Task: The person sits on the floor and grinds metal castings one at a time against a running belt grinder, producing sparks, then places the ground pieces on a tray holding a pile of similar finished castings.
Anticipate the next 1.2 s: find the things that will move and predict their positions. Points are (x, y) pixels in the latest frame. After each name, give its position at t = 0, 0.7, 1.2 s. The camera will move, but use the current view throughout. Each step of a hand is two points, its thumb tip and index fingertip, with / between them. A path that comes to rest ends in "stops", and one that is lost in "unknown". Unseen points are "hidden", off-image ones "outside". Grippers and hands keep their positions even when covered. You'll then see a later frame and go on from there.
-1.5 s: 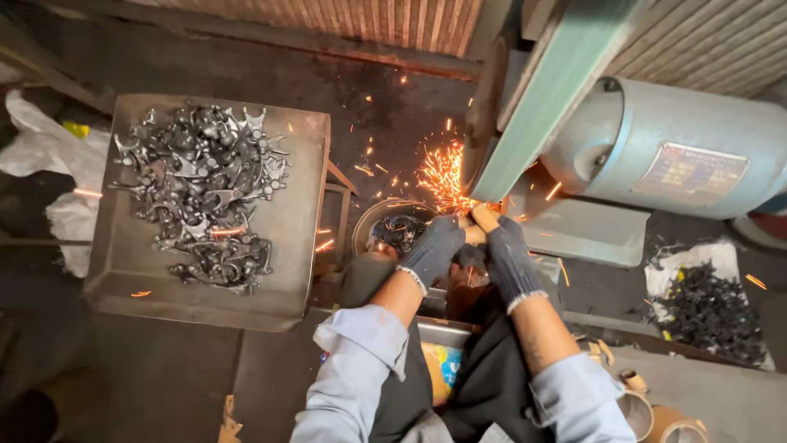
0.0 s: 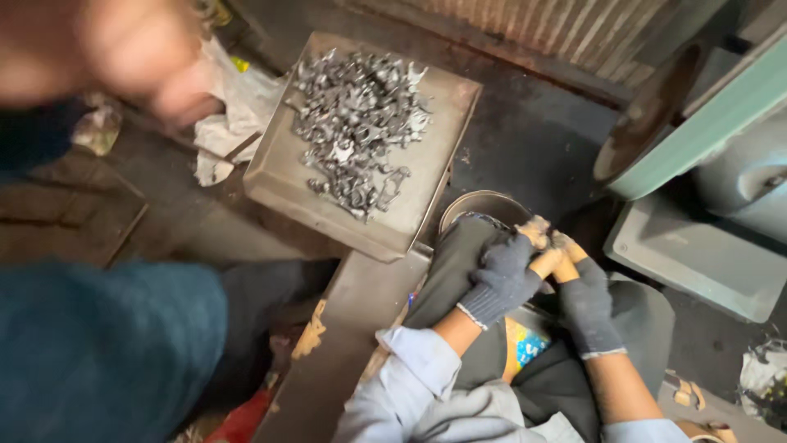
small metal casting: (545, 234) (546, 248) (547, 257)
left hand: (558, 254)/(541, 223) (548, 260)/(549, 237) (542, 259)/(535, 259)
right hand: (554, 256)/(554, 234) (546, 284)/(546, 269) (547, 259)/(547, 241)

